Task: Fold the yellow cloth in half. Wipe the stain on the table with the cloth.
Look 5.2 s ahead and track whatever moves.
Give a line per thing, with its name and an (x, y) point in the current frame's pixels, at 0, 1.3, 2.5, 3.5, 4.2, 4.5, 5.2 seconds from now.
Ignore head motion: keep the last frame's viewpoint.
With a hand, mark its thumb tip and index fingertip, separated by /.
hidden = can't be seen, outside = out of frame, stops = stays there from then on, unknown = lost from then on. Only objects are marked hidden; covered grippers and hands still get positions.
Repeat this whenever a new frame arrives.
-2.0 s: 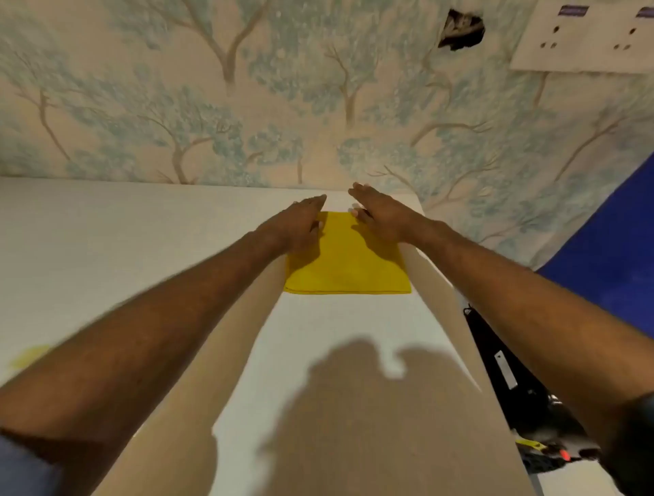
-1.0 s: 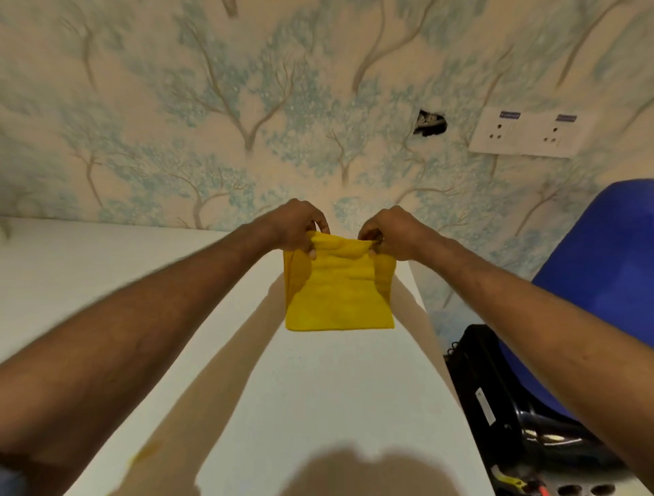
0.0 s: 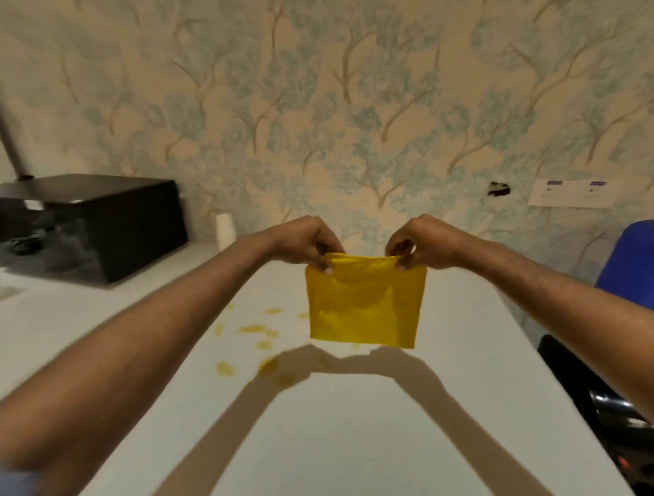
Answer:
yellow cloth: (365, 301) (298, 408) (261, 379) (254, 283) (326, 349) (206, 356) (242, 385)
left hand: (329, 275)/(339, 261) (154, 359)/(161, 343) (139, 346)/(155, 329) (141, 342)/(151, 325) stops
right hand: (402, 270)/(391, 256) (272, 415)/(280, 377) (228, 371)/(262, 351) (232, 285)/(254, 277) (304, 333)/(336, 328) (178, 359)/(211, 338) (220, 371)/(257, 353)

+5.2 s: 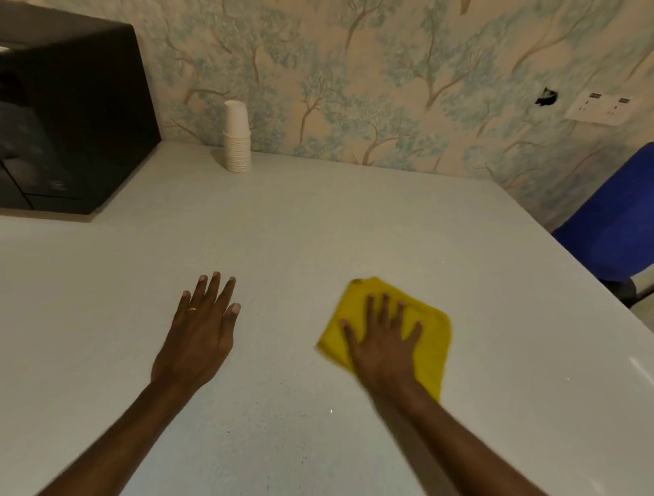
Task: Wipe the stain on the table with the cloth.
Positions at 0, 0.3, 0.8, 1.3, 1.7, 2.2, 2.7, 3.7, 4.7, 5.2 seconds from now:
yellow cloth: (388, 335) (250, 312) (303, 210) (462, 248) (410, 262) (389, 352) (509, 360) (238, 336) (306, 210) (406, 242)
left hand: (238, 311)/(230, 277) (242, 314)/(215, 262) (261, 325)/(235, 273) (255, 323)/(242, 281) (250, 325)/(238, 288) (244, 322)/(238, 292) (243, 320)/(239, 290) (205, 296)/(205, 268) (206, 321)/(196, 289) (213, 325)/(195, 292)
right hand: (347, 323)/(375, 296) (212, 329)/(206, 286) (274, 210)/(284, 193) (430, 238)/(446, 232) (370, 252)/(390, 239) (370, 377)/(352, 331) (455, 333)/(484, 320) (186, 356)/(189, 308) (284, 210)/(294, 194) (376, 234)/(391, 223)

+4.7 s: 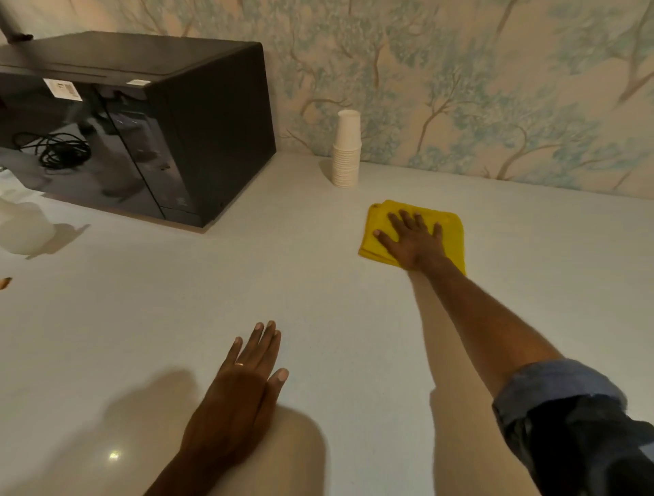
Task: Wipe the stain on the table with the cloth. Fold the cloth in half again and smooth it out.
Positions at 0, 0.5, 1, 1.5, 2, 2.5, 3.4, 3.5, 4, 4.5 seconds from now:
yellow cloth: (414, 237) (557, 298) (551, 448) (578, 474) (577, 472) (586, 484) outside outside outside outside
left hand: (280, 369)/(278, 326) (287, 376)/(276, 329) (285, 379)/(271, 334) (286, 377)/(273, 333) (537, 392)/(523, 346) (544, 407)/(534, 378) outside outside outside outside
right hand: (387, 236)/(402, 216) (509, 282)/(535, 267) (502, 451)/(508, 386) (593, 416)/(586, 368) (610, 414)/(588, 381) (631, 429)/(596, 386) outside outside outside outside

